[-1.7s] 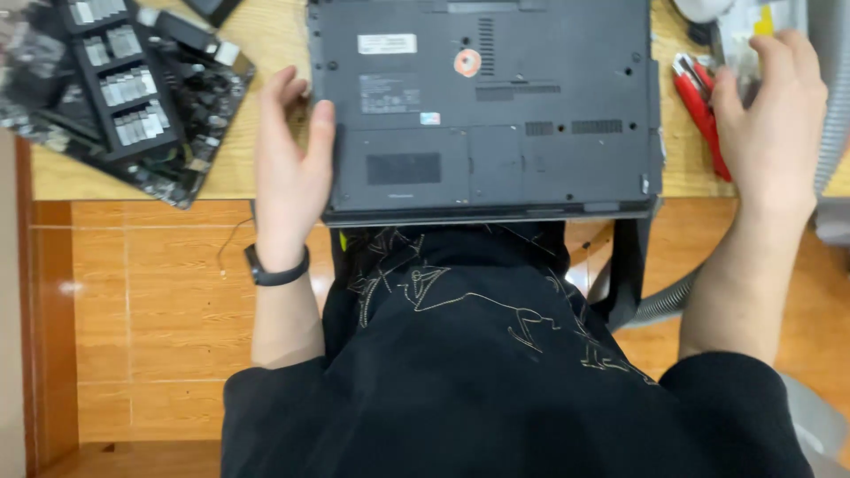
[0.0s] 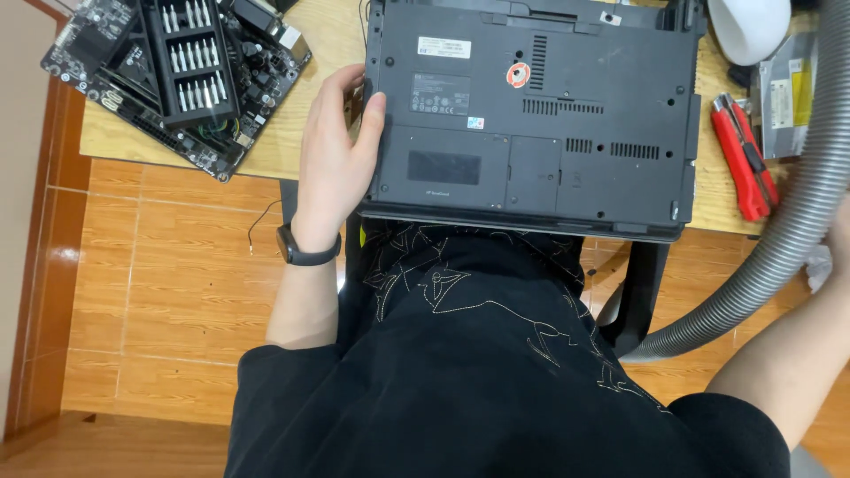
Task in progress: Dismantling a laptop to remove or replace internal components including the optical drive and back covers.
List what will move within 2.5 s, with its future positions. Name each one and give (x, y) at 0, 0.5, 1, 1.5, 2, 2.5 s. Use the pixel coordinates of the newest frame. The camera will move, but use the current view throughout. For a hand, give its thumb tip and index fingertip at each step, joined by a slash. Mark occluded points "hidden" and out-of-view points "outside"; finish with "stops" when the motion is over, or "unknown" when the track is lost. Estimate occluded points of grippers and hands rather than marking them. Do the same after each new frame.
silver optical drive: (789, 96) (780, 98) (776, 99) (770, 103) (774, 103) (770, 110)

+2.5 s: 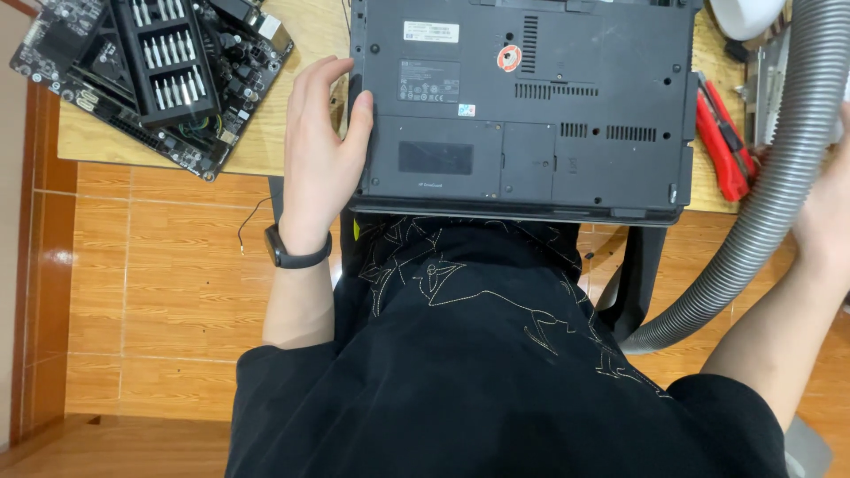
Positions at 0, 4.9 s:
silver optical drive: (770, 86) (435, 64)
left hand: (366, 98)/(346, 62) (332, 65)/(350, 42)
right hand: (773, 149)/(821, 117) (738, 113)/(749, 64)

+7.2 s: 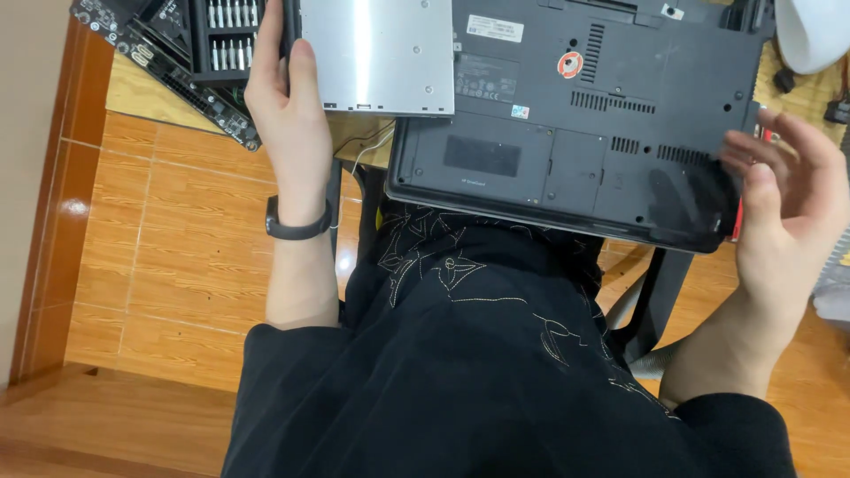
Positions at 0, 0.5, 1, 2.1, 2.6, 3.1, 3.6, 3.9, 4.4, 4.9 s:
black laptop: (582, 113) (584, 115) (582, 115) (584, 113) (593, 112) (599, 123) (622, 122) (614, 126) (613, 123) (604, 132)
silver optical drive: (372, 37) (345, 28) (376, 35) (381, 39) (388, 42) (390, 54) (421, 61) (422, 66) (415, 66) (382, 60)
left hand: (300, 46)/(273, 1) (270, 32)/outside (317, 15)/outside (331, 31)/outside (338, 38)/(348, 9) (346, 74)/(329, 28) (379, 52)/(383, 50) (379, 60)/(383, 38) (374, 52)/(391, 52) (307, 33)/(322, 42)
right hand: (758, 163)/(786, 123) (746, 153)/(775, 112) (749, 155)/(761, 119) (750, 146)/(780, 101) (734, 142)/(783, 94) (749, 151)/(784, 104) (774, 158)/(756, 144) (761, 162)/(781, 120) (765, 154)/(792, 111) (754, 166)/(795, 125)

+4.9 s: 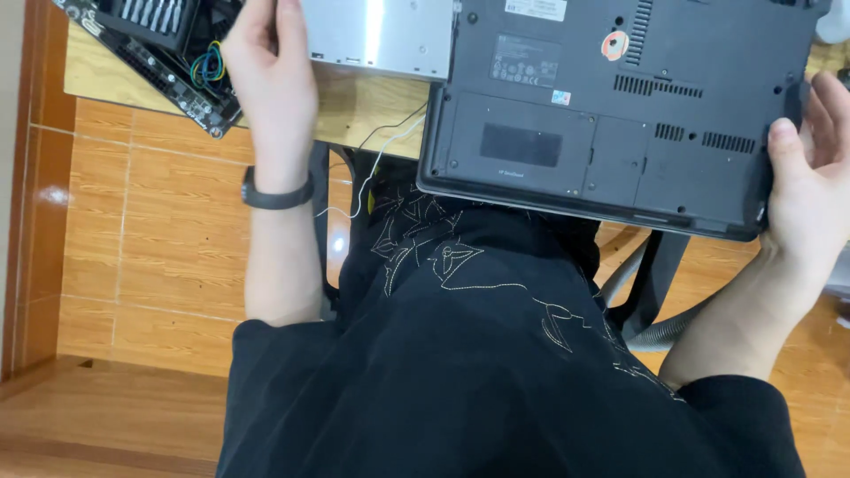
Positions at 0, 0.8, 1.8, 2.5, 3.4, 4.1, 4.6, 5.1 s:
black laptop: (618, 96) (619, 99) (621, 99) (620, 91) (600, 77) stops
silver optical drive: (375, 21) (403, 27) (402, 30) (415, 18) (501, 19) (797, 118) outside hidden
left hand: outside/(307, 2) (342, 3)/outside (346, 14)/outside (324, 21)/outside (418, 41)/outside (524, 141)/(550, 60) (551, 193)/(591, 153) (539, 183)/(594, 153)
right hand: (779, 129)/(827, 82) (782, 127)/(823, 81) (780, 125)/(817, 79) (784, 125)/(805, 85) (799, 107)/(814, 69) unknown

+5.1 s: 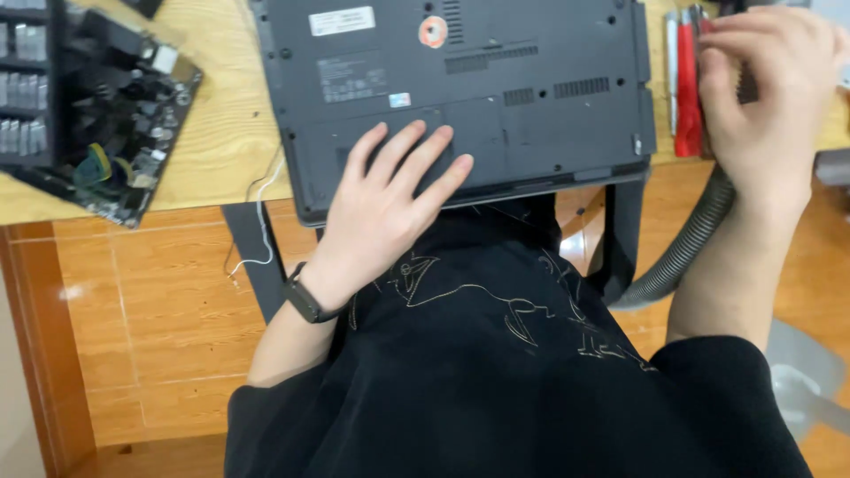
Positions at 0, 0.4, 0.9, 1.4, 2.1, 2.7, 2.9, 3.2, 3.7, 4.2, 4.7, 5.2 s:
silver precision screwdriver: (672, 69) (672, 69) (670, 53) (668, 36) (612, 35) (578, 53) (536, 76) (515, 90) (504, 103) (514, 112) (499, 113) (496, 108)
left hand: (429, 193)/(462, 152) (424, 196)/(451, 157) (423, 192)/(451, 156) (422, 188)/(449, 154) (425, 189)/(450, 151) (427, 194)/(450, 163) (428, 190)/(453, 160) (426, 189)/(453, 159) (439, 205)/(445, 160) (530, 127)/(525, 77) (539, 117)/(513, 87) (530, 80)/(533, 55)
right hand: (761, 67)/(758, 50) (664, 72)/(683, 54) (726, 5)/(725, 19) (718, 37)/(689, 40) (617, 52)/outside (578, 78)/(645, 2) (540, 87)/(587, 24) (518, 99)/(552, 49) (505, 107)/(504, 92) (532, 108)/(530, 102) (513, 112)/(529, 95) (512, 117)/(518, 82)

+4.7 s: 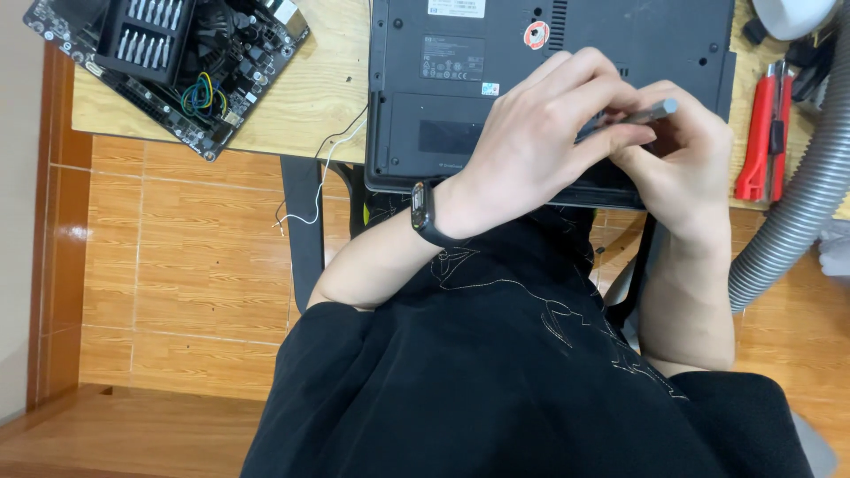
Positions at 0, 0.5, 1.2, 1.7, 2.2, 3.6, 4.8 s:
silver precision screwdriver: (630, 118) (633, 111) (637, 100) (629, 126) (640, 121) (622, 121) hidden
left hand: (648, 135)/(629, 104) (658, 97)/(665, 76) (645, 102)/(662, 73) (513, 118)/(529, 94) (512, 120)/(525, 101) (648, 143)/(629, 107) (645, 123)/(650, 103)
right hand: (603, 133)/(621, 122) (603, 137)/(616, 107) (613, 124)/(617, 102) (608, 138)/(632, 126) (613, 132)/(647, 120) (597, 133)/(619, 117) (588, 140)/(613, 112)

